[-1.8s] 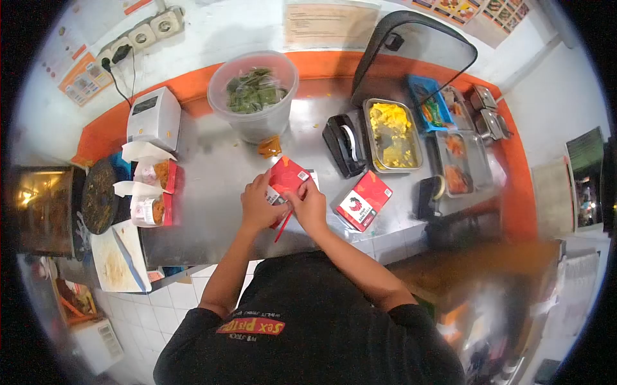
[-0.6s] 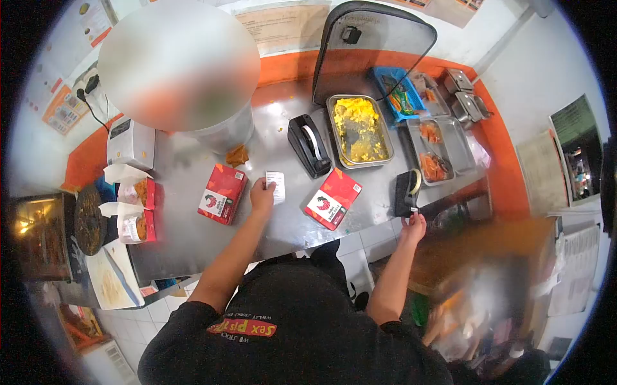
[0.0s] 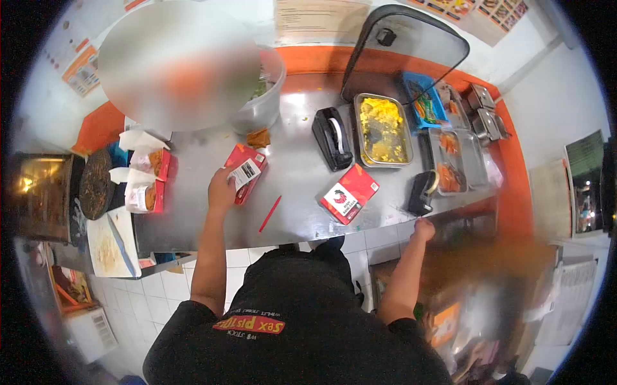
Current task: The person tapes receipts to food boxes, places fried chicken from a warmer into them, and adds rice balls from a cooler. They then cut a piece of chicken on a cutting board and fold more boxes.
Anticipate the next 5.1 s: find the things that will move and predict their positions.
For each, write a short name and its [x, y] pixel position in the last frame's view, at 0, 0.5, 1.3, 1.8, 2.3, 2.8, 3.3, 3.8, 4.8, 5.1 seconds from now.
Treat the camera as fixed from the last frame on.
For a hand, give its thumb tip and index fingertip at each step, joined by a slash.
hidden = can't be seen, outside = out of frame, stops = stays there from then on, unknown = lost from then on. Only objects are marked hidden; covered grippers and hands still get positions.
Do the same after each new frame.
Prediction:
red food box with chicken logo: [244, 170] [244, 170] [243, 167] [358, 180] [359, 189] [376, 194] stops
white printed receipt: [245, 173] [231, 184] [234, 179] [355, 197] [355, 205] [379, 211] [372, 211] stops
white and red chicken box: [143, 195] [143, 195] [143, 195] [143, 195] [143, 195] [143, 195] [143, 195] [177, 192] [183, 177] [183, 177]
white printed receipt: [138, 197] [138, 197] [138, 197] [138, 197] [138, 197] [138, 197] [138, 197] [173, 194] [193, 183] [194, 188]
left hand: [232, 176]/[232, 165] [223, 189]/[231, 177] [246, 187]/[228, 172] [356, 205]/[345, 187] [341, 196]/[342, 176] [339, 190]/[333, 176] [115, 211]/[112, 208] [159, 205]/[156, 195] [195, 178]/[199, 159] [191, 181]/[195, 161]
right hand: [419, 215]/[419, 217] [263, 188]/[260, 169] [330, 178]/[335, 175] [354, 223]/[360, 210] [362, 211]/[358, 206] [400, 218]/[387, 213] [303, 227]/[302, 229] [214, 209]/[216, 204] [200, 193]/[206, 185] [202, 194]/[205, 186]

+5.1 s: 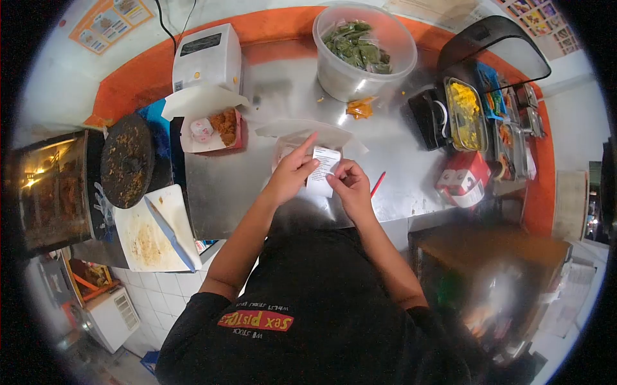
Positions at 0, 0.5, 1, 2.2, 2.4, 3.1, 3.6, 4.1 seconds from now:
white printed receipt: [323, 170] [352, 166] [336, 178] [331, 179] stops
orange sauce packet: [360, 108] [360, 108] [360, 108] [364, 114] [347, 151] [303, 159] [307, 170] [307, 167]
orange sauce packet: hidden hidden hidden hidden [350, 164] [220, 138] [207, 133] [207, 133]
left hand: [317, 160]/[314, 133] [287, 188]/[283, 184] [290, 180]/[286, 177] [309, 175]/[308, 163] [323, 163]/[320, 140] [195, 136]/[202, 129] [266, 170]/[263, 160] [274, 162]/[270, 163]
right hand: [329, 176]/[337, 167] [350, 183]/[359, 152] [335, 190]/[343, 165] [368, 115]/[370, 113] [355, 150]/[357, 150] [337, 142]/[339, 136] [344, 151]/[344, 144] [337, 158]/[341, 154]

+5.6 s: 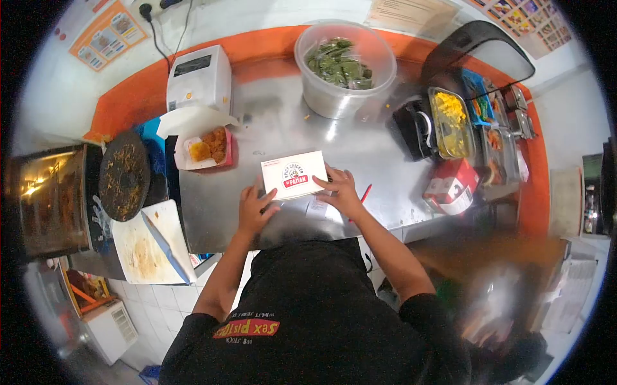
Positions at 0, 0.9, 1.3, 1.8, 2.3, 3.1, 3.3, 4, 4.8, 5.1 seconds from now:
white and red chicken box: [295, 175] [301, 160] [327, 158] [390, 159] [390, 167] [391, 159] stops
white and red chicken box: [204, 147] [204, 147] [204, 147] [204, 147] [204, 147] [206, 149] [213, 150] [246, 170] [256, 191] [260, 197]
left hand: [278, 207]/[273, 187] [312, 181]/[302, 145] [341, 180]/[334, 141] [403, 183]/[400, 143] [401, 186]/[388, 144] [179, 164]/[165, 152] [189, 172]/[184, 154] [216, 194]/[213, 190] [233, 208]/[225, 197] [243, 224]/[232, 203]
right hand: [319, 198]/[314, 177] [483, 188]/[487, 189] [486, 201]/[488, 202] [495, 196]/[494, 195] [401, 179]/[415, 184] [406, 168]/[413, 160] [364, 168]/[367, 158] [271, 158]/[273, 156] [276, 191]/[279, 172] [283, 215]/[281, 184]

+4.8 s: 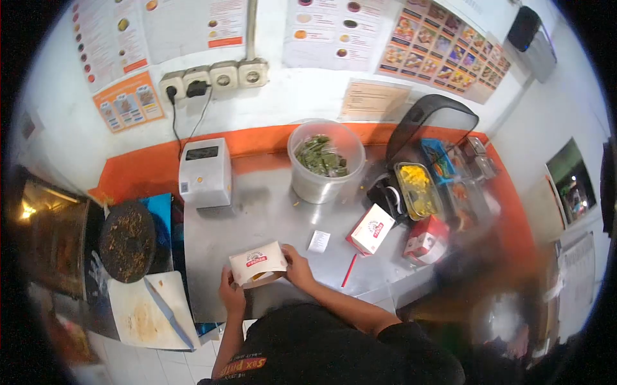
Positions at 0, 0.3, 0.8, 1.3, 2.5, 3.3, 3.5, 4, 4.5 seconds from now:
white and red chicken box: [258, 266] [263, 270] [265, 268] [272, 264] [279, 260] [406, 216] [417, 217] [393, 215] [384, 218]
left hand: [240, 278]/[233, 269] [251, 291]/[242, 272] [255, 291]/[246, 274] [271, 283]/[267, 260] [286, 271]/[276, 242] [411, 232]/[407, 201] [419, 235]/[417, 202] [403, 227]/[391, 199] [337, 221]/[322, 212]
right hand: [278, 263]/[280, 247] [285, 282]/[283, 257] [290, 277]/[287, 261] [290, 277]/[287, 266] [459, 233]/[459, 235] [461, 230]/[459, 229] [425, 226]/[428, 223] [434, 230]/[436, 232] [456, 232]/[456, 234]

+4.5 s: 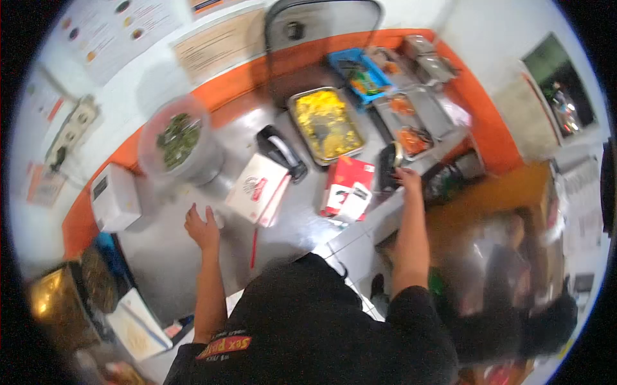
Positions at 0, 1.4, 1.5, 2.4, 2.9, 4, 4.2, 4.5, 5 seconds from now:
white and red chicken box: [274, 204] [274, 204] [274, 204] [274, 204] hidden hidden hidden [306, 220] hidden
white and red chicken box: [257, 188] [257, 188] [257, 188] [256, 189] [256, 197] [352, 217] [383, 236] [323, 228] [276, 208]
white printed receipt: [218, 220] [247, 193] [246, 193] [254, 197] [259, 205] [276, 215] [286, 232] [289, 240] [306, 234]
left hand: [209, 206]/[192, 201] [229, 202]/[236, 187] [231, 203]/[238, 188] [240, 208]/[241, 190] [238, 208]/[244, 194] [249, 231]/[253, 198] [263, 227]/[266, 206] [280, 239]/[282, 234] [270, 230]/[262, 208]
right hand: [397, 165]/[399, 167] [373, 171]/[372, 166] [322, 171]/[321, 168] [280, 172]/[292, 166] [272, 202]/[270, 198] [302, 225]/[321, 176] [313, 242]/[332, 197] [304, 241]/[314, 215] [333, 231]/[328, 225]

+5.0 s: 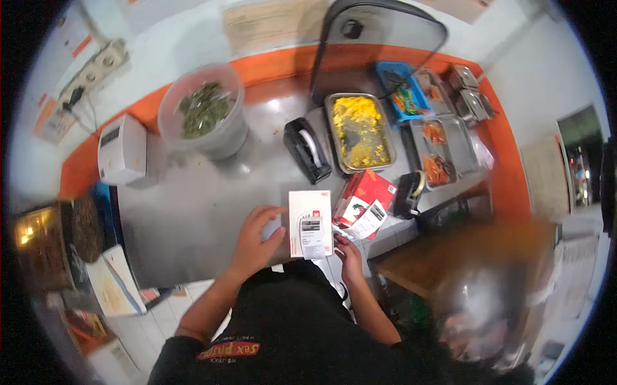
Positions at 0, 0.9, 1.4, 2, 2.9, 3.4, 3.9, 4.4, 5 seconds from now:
white and red chicken box: [310, 223] [192, 375] hidden hidden hidden hidden hidden hidden hidden
clear plastic glove: hidden [84, 264] [84, 264] [87, 249] [69, 323] [73, 329] [73, 327] [75, 326] [68, 325]
left hand: [283, 231]/[281, 206] outside outside [114, 374]/[113, 372] [73, 335]/[72, 334] [78, 342]/[76, 340] stops
right hand: [340, 242]/[336, 234] [256, 288]/[259, 287] [145, 336]/[147, 334] [82, 255]/[86, 254] [74, 330]/[71, 321] [77, 333]/[74, 326] [72, 326]/[71, 322] [80, 328]/[77, 324] [66, 331]/[65, 320]

